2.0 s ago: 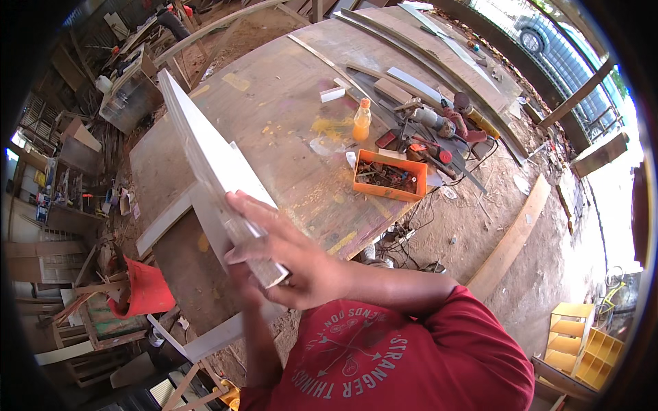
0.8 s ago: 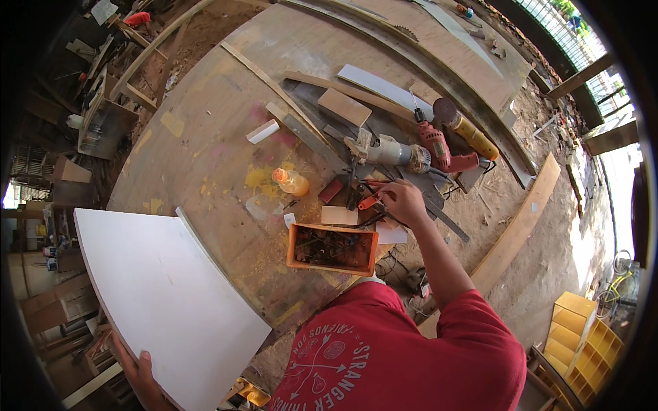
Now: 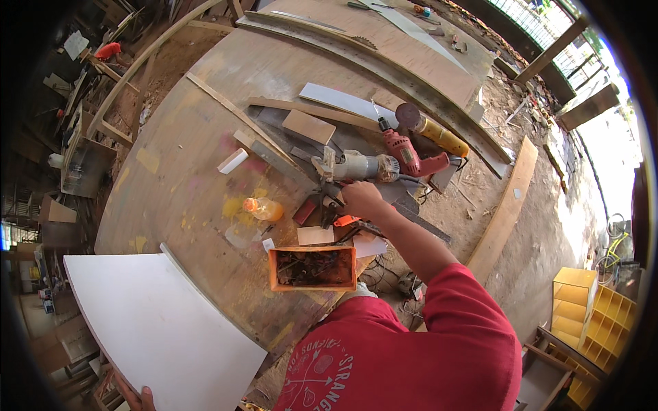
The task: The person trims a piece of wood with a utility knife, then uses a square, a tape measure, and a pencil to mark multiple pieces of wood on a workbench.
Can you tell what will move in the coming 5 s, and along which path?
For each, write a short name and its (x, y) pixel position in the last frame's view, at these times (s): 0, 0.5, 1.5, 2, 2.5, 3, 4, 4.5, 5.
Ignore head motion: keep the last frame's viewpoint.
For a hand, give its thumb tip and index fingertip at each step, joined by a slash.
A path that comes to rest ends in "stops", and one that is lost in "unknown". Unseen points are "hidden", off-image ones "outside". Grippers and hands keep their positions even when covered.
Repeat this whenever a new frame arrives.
white laminated plywood panel: (162, 329) (162, 330) (164, 344) outside stops
green pencil: hidden hidden (328, 250) (164, 361) (154, 392) (157, 395) (144, 392) (138, 390) (120, 375)
red utility knife: (380, 237) (380, 237) (380, 237) (380, 237) (380, 237) (351, 190) (142, 398) (137, 396) (124, 369)
left hand: (143, 387)/(115, 361) (141, 385)/(114, 359) (143, 391)/(108, 363) (159, 388)/(149, 365) (146, 387)/(152, 379) (148, 384)/(154, 377) (142, 393)/(138, 371) (154, 393)/(147, 374) (122, 378)/(135, 373)
right hand: (344, 209)/(351, 203) (348, 205)/(350, 199) (332, 250)/(331, 242) (180, 369)/(178, 363) (301, 233)/(299, 225) (363, 193)/(367, 183) (180, 383)/(154, 365) (165, 379)/(145, 363) (165, 352)/(145, 331)

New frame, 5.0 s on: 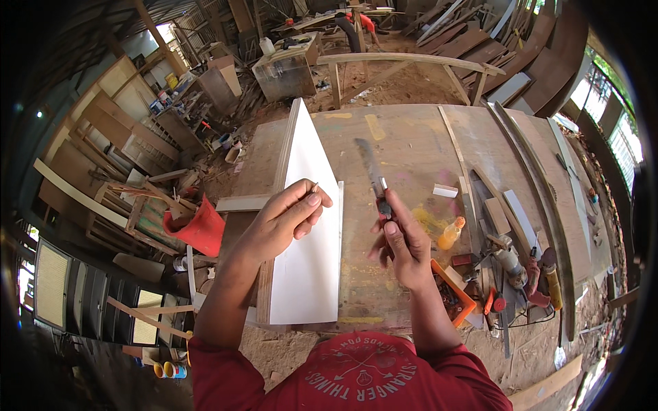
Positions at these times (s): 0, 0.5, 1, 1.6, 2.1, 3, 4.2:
green pencil: (311, 191) (311, 191) (313, 198) (315, 198) (317, 197) (322, 191) (325, 190)
red utility knife: (380, 193) (356, 207) (354, 206) (357, 205) stops
right hand: (386, 227)/(382, 202) (363, 235)/(371, 197) (360, 228)/(368, 200) stops

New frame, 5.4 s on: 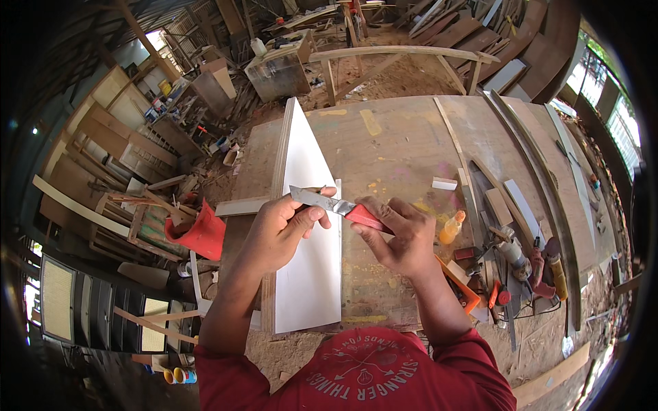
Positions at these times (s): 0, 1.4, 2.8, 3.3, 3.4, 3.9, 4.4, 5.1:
white laminated plywood panel: (311, 245) (311, 245) (311, 245) (311, 245) (311, 245) (311, 245) (309, 200) (288, 204)
green pencil: (317, 193) (317, 191) (307, 195) (315, 201) (318, 201) (319, 214) (342, 194) hidden
red utility knife: (347, 209) (347, 210) (418, 180) (413, 241) (412, 239) (402, 253) stops
thin white edging strip: (341, 252) (341, 252) (341, 252) (341, 252) (341, 252) (341, 252) (341, 252) (337, 266)
left hand: (319, 208)/(330, 196) (321, 204)/(330, 201) (314, 199)/(329, 199) (325, 204)/(337, 202) (327, 205)/(339, 202) (324, 205)/(337, 191) (316, 206)/(308, 181) (315, 262)/(301, 251)
right hand: (358, 227)/(364, 201) (359, 228)/(367, 201) (413, 200)/(420, 184) (415, 248)/(419, 242) (415, 249)/(418, 242) (324, 220)/(326, 179) (347, 201)/(345, 187) (339, 194)/(330, 192)

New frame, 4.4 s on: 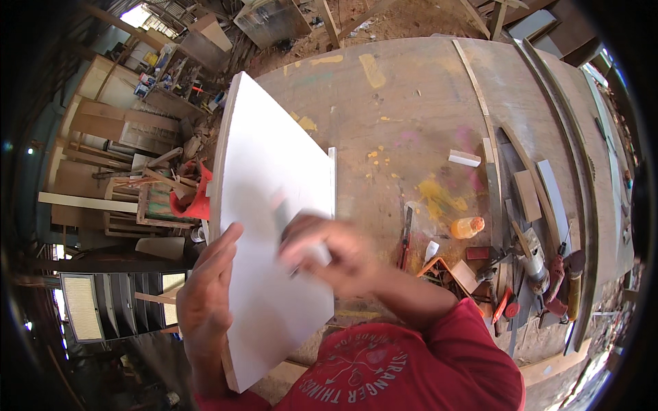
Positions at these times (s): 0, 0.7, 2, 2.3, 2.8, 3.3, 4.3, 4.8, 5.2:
white laminated plywood panel: (267, 221) (259, 203) (305, 240) (311, 260) (279, 315) (255, 343) (308, 293) (306, 299) (302, 302)
green pencil: (288, 247) hidden hidden hidden hidden (208, 306) (230, 251) (225, 256) hidden
thin white edging strip: (333, 206) (336, 234) hidden hidden hidden hidden hidden hidden hidden
left hand: (228, 315)/(231, 246) (244, 363)/(237, 335) (230, 358)/(205, 322) (220, 370)/(201, 347) (230, 377)/(209, 361) (221, 383)/(204, 373) (299, 326)/(301, 319) (300, 333)/(298, 326) (301, 334)/(294, 329)
right hand: (298, 253)/(291, 237) (336, 160)/(327, 158) (377, 188)/(370, 181) (380, 214)/(375, 205) (393, 220)/(383, 197) (212, 314)/(211, 298) (243, 270)/(253, 257) (239, 276)/(250, 262) (235, 280)/(246, 264)

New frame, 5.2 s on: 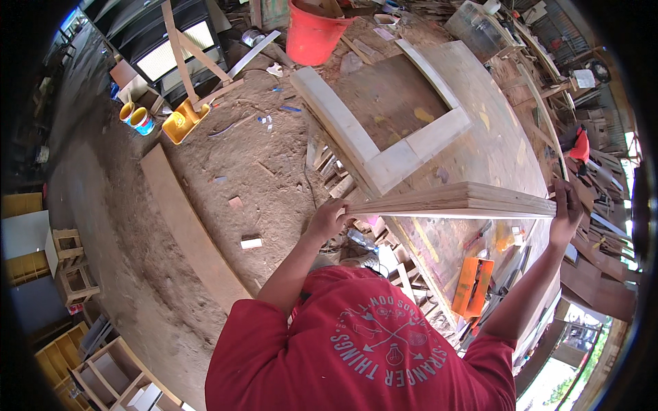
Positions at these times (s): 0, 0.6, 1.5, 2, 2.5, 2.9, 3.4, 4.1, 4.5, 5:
white laminated plywood panel: (458, 202) (453, 202) (443, 206) (477, 205) (537, 235) (490, 196) (426, 195) (420, 197) (433, 191) (428, 190)
green pencil: hidden hidden hidden (556, 182) (584, 199) (520, 227) (457, 201) (488, 212) (475, 224) (472, 223)
thin white edging strip: hidden hidden hidden hidden hidden (499, 226) (454, 213) (467, 215) stops
left hand: (350, 215)/(349, 204) (351, 215)/(350, 205) (346, 215)/(347, 205) (345, 218)/(349, 192) (533, 225)/(554, 182) (496, 212)/(507, 171) (442, 205)/(469, 139) (445, 211)/(461, 138) (468, 207)/(476, 145) (461, 205)/(474, 143)
right hand: (560, 184)/(554, 181) (560, 185)/(554, 180) (553, 186)/(548, 181) (547, 184)/(545, 182) (575, 210)/(578, 191) (517, 227)/(517, 221) (454, 216)/(455, 211) (482, 224)/(485, 212) (476, 230)/(474, 223) (474, 227)/(469, 221)

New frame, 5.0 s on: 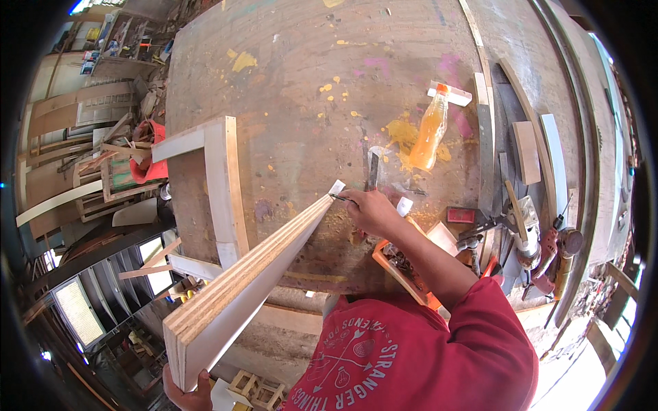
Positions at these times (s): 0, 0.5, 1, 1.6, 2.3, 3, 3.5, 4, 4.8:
white laminated plywood panel: (236, 293) (235, 293) (237, 294) (239, 291) (242, 289) (236, 285) (200, 284) (174, 263) (211, 208)
green pencil: (344, 198) (344, 198) (344, 202) (337, 197) (336, 196) (366, 169) (385, 206) (326, 250) (340, 287)
left hand: (197, 372)/(165, 361) (195, 373)/(162, 363) (196, 373)/(164, 361) (197, 372)/(164, 362) (198, 372)/(165, 361) (196, 364)/(165, 357) (152, 352)/(147, 358) (103, 283)/(106, 297) (149, 196)/(153, 195)
right hand: (348, 203)/(342, 195) (347, 202)/(343, 199) (351, 204)/(349, 202) (347, 207)/(348, 207) (346, 205)/(348, 206) (367, 193)/(361, 179) (380, 231)/(379, 215) (318, 266)/(321, 253) (329, 301)/(334, 290)

